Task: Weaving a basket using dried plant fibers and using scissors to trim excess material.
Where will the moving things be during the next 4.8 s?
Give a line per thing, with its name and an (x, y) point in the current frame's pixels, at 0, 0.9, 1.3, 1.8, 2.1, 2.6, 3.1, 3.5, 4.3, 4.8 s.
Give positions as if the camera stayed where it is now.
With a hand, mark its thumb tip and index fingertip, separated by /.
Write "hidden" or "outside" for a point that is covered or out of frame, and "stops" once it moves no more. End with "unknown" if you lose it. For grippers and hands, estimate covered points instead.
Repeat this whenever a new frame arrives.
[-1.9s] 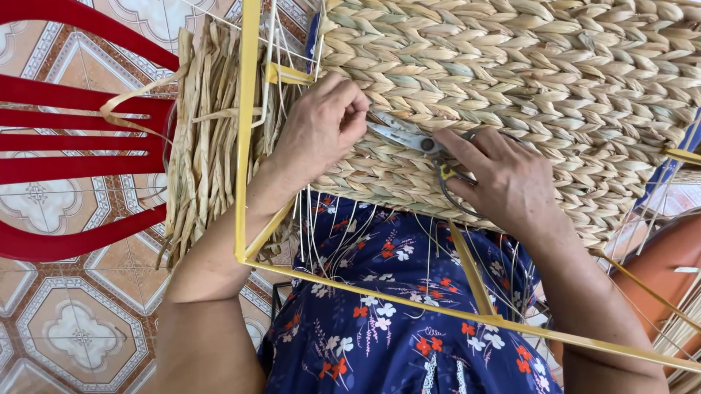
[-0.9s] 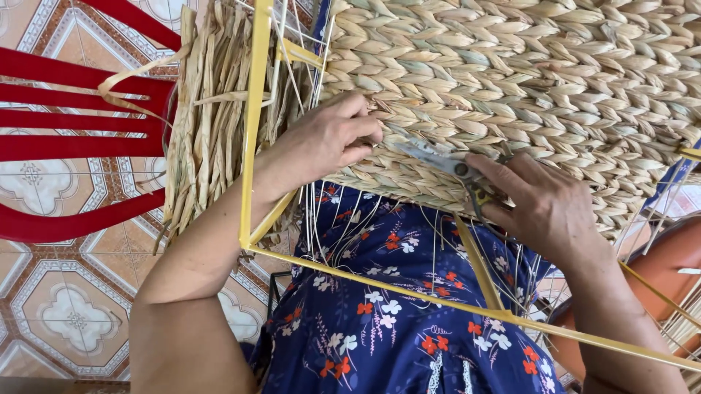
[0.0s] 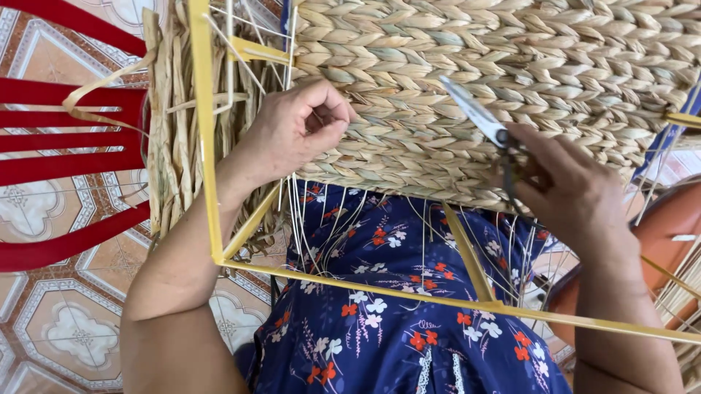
metal scissors with dark handles: (502, 138) (498, 179) (540, 189) (539, 177) (534, 176) (519, 198) (480, 180) (592, 179) (594, 218) (604, 208)
yellow wire basket frame with woven base: (476, 98) (484, 110) (482, 106) (483, 105) (488, 107) (486, 108) (488, 108) (484, 106) (491, 82) outside
left hand: (345, 122)/(341, 120) (443, 144)/(432, 138) (441, 112)/(438, 109) (487, 132)/(485, 123) (497, 110)/(484, 108) (435, 166)/(438, 149) (428, 152)/(418, 144) (439, 116)/(451, 113) (260, 163)/(270, 103) (191, 157)/(160, 139)
right hand: (496, 179)/(514, 128) (511, 221)/(507, 164) (533, 222)/(552, 180) (544, 220)/(551, 165) (541, 218)/(551, 166) (528, 234)/(529, 184) (493, 218)/(488, 164) (560, 212)/(605, 174) (575, 250)/(605, 222) (582, 214)/(624, 184)

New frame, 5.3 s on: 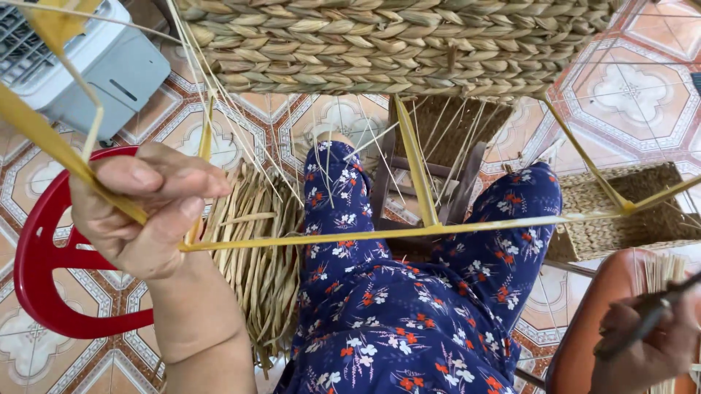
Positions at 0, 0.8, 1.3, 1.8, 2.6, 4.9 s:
metal scissors with dark handles: (652, 312) (665, 331) (655, 330) (646, 333) (544, 341) (541, 252)
yellow wire basket frame with woven base: (394, 49) (421, 90) (471, 160) (437, 180) (432, 165) hidden
left hand: (188, 192)/(149, 168) (185, 225)/(149, 180) (255, 202)/(261, 146) (264, 181)/(276, 138) (398, 165)/(410, 151) unknown
right hand: (622, 298)/(652, 286) (613, 328)/(664, 316) (645, 354)/(638, 312) (634, 360)/(622, 314) (532, 352)/(528, 313) (523, 278)/(551, 248)

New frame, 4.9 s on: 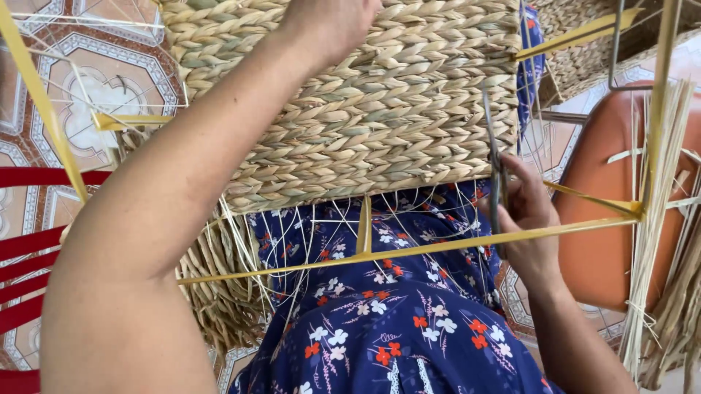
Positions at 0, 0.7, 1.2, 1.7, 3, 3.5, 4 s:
metal scissors with dark handles: (495, 164) (494, 178) (482, 160) (466, 148) (636, 247) hidden hidden
yellow wire basket frame with woven base: hidden (360, 102) (361, 102) (356, 103) (327, 106) (327, 106) (305, 109)
right hand: (482, 200)/(505, 156) (487, 219)/(510, 178) (474, 201)/(497, 159) (462, 190)/(481, 144) (624, 276)/(641, 247) unknown

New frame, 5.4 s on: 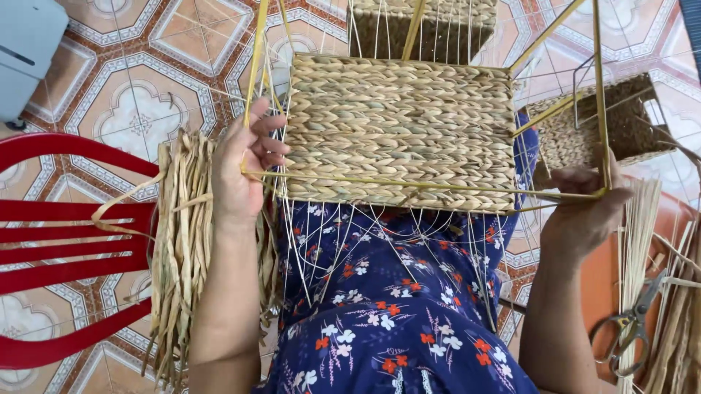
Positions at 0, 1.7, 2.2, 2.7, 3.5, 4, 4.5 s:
yellow wire basket frame with woven base: (400, 134) (414, 135) (406, 108) (412, 112) (405, 109) stops
left hand: (242, 128)/(261, 101) (215, 115)/(217, 112) (384, 167)/(405, 130) (391, 133)/(400, 106) (341, 128)/(342, 104) (284, 104)/(286, 92) (292, 123)/(289, 124)
right hand: (631, 199)/(598, 158) (543, 44)/(512, 73) unknown

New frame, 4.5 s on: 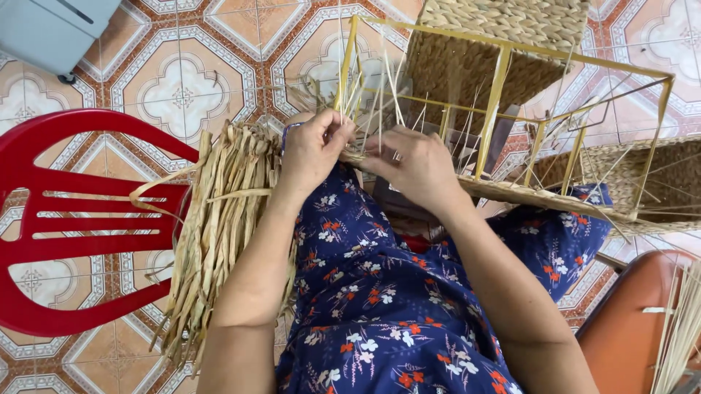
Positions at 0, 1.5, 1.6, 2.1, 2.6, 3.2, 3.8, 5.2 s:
yellow wire basket frame with woven base: (487, 148) (504, 160) (506, 160) (512, 164) (507, 164) (513, 157) (511, 159) (509, 164)
left hand: (352, 127)/(348, 126) (371, 179)/(370, 167) (372, 192)/(371, 174) (374, 184)/(372, 171) (382, 155)/(381, 142) (412, 161)/(394, 142) (406, 120)/(407, 119) (411, 195)/(416, 168)
right hand: (368, 159)/(371, 147) (366, 183)/(368, 179) (364, 195)/(364, 187) (378, 180)/(384, 169) (397, 98)/(396, 105) (420, 88)/(429, 80) (445, 170)/(456, 144) (459, 143)/(465, 140)

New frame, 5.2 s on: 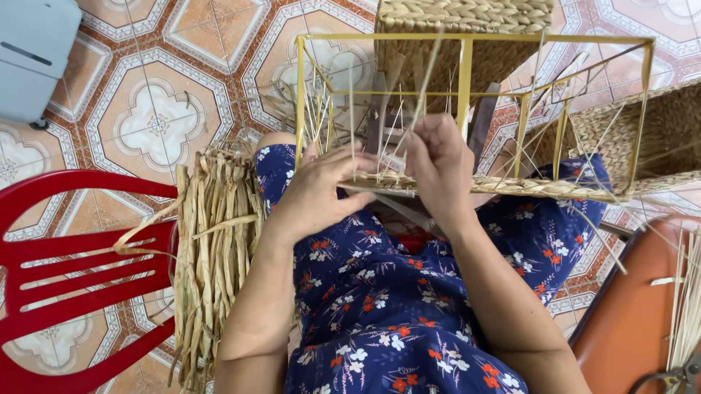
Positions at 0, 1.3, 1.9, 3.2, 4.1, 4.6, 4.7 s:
yellow wire basket frame with woven base: (460, 148) (471, 158) (471, 150) (472, 151) (463, 153) stops
left hand: (373, 197)/(372, 169) (401, 200)/(390, 188) (402, 164)/(393, 163) (425, 199)/(429, 194) (417, 179)/(416, 143) (416, 177)/(407, 137) (413, 178)/(407, 142)
right hand: (408, 137)/(413, 133) (410, 144)/(423, 128) (451, 182)/(460, 179) (433, 228)/(447, 227) (431, 106)/(449, 80) (453, 151)/(478, 113) (446, 130)/(473, 88)

